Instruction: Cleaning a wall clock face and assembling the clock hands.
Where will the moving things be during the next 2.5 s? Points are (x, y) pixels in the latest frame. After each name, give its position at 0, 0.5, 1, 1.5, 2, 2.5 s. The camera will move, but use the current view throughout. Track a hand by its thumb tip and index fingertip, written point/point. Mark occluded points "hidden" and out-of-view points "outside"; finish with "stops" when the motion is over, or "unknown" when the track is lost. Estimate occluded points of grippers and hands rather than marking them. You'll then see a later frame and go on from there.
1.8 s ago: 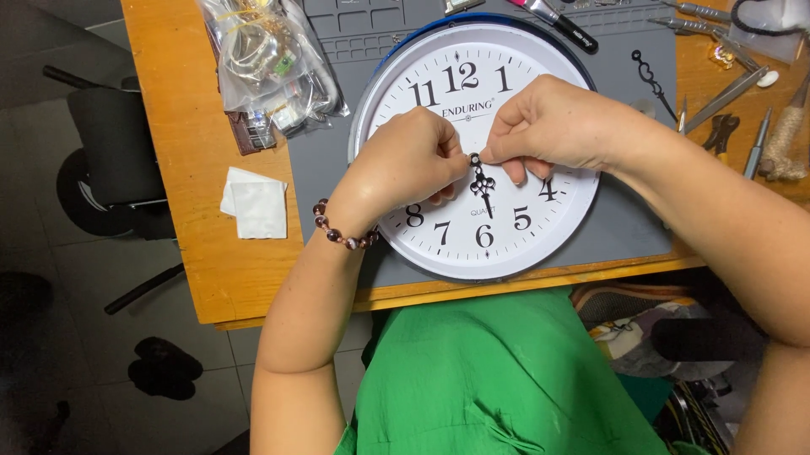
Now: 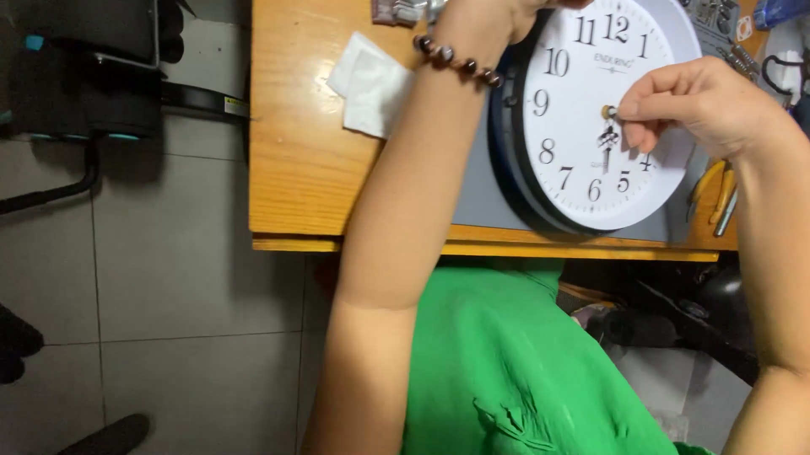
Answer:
short black ornate clock hand: (607, 139) (633, 129) (621, 126) (601, 146) (632, 138) (626, 135)
right hand: (626, 113)/(623, 121) (644, 99)/(641, 109) (633, 91)/(628, 104) (618, 121)/(612, 129) (630, 117)/(645, 128) (621, 114)/(638, 127)

